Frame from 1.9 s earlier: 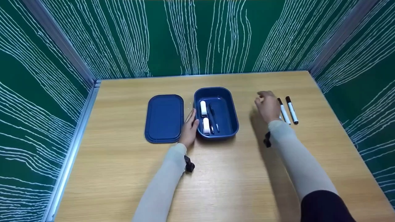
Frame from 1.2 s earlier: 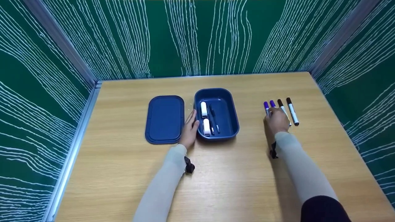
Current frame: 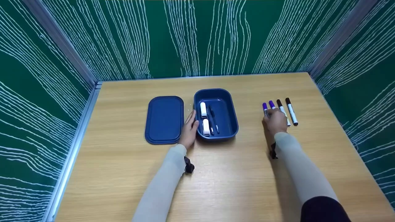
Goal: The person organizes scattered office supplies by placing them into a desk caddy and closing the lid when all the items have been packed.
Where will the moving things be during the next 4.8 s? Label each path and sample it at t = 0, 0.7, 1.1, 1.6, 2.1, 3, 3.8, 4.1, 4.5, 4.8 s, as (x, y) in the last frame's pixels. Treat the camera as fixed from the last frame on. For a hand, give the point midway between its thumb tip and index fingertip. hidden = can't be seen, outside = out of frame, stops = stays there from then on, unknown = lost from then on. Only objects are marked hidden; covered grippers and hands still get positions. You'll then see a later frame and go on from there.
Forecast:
white marker with purple cap: (267, 115) (265, 114) (263, 113) (259, 111) (251, 108) (232, 107) (221, 109) (219, 111) (217, 113) (217, 114)
right hand: (273, 113) (271, 112) (269, 109) (264, 107) (257, 104) (238, 104) (227, 107) (225, 109) (224, 112) (224, 113)

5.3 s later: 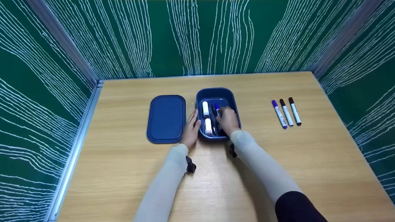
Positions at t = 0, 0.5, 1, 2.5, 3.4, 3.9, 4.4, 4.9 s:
white marker with purple cap: (280, 114) (280, 114) (280, 114) (280, 114) (279, 113) (278, 114) (274, 112) (269, 109)
right hand: (226, 114) (226, 114) (226, 112) (286, 112) (285, 113) (283, 113) (281, 110) (274, 107)

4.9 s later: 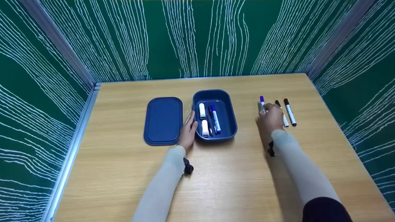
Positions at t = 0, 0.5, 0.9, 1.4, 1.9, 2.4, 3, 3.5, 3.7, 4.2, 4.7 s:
white marker with purple cap: (264, 110) (257, 107) (249, 104) (239, 103) (227, 106) (223, 109) (221, 113) (219, 115) stops
right hand: (269, 108) (262, 103) (254, 102) (244, 101) (233, 104) (229, 109) (227, 114) stops

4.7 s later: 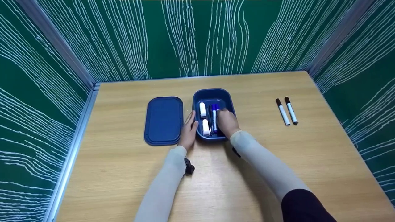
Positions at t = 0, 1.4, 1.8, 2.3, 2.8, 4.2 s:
white marker with black cap: (283, 112) (283, 112) (283, 111) (282, 111) (281, 111) (272, 107)
right hand: (227, 115) (285, 109) (288, 110) (288, 111) (286, 113) (278, 106)

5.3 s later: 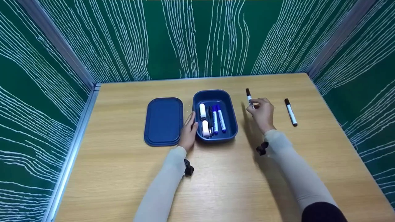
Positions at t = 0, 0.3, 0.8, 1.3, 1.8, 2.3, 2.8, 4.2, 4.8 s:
white marker with black cap: (251, 103) (242, 104) (229, 108) (225, 114) (225, 116) stops
right hand: (257, 103) (248, 104) (235, 109) (231, 114) (230, 117) (230, 118) (230, 110) (303, 112) (299, 115)

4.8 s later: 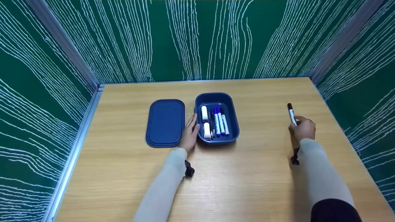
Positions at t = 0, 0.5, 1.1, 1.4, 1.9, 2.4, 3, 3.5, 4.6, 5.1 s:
white marker with black cap: (293, 117) (293, 117) (287, 116) (283, 114) (272, 113) (260, 110) (246, 110) (236, 110) (229, 119) (227, 119)
right hand: (301, 120) (299, 118) (294, 115) (290, 114) (279, 113) (268, 112) (254, 112) (244, 113) (237, 120) (236, 121)

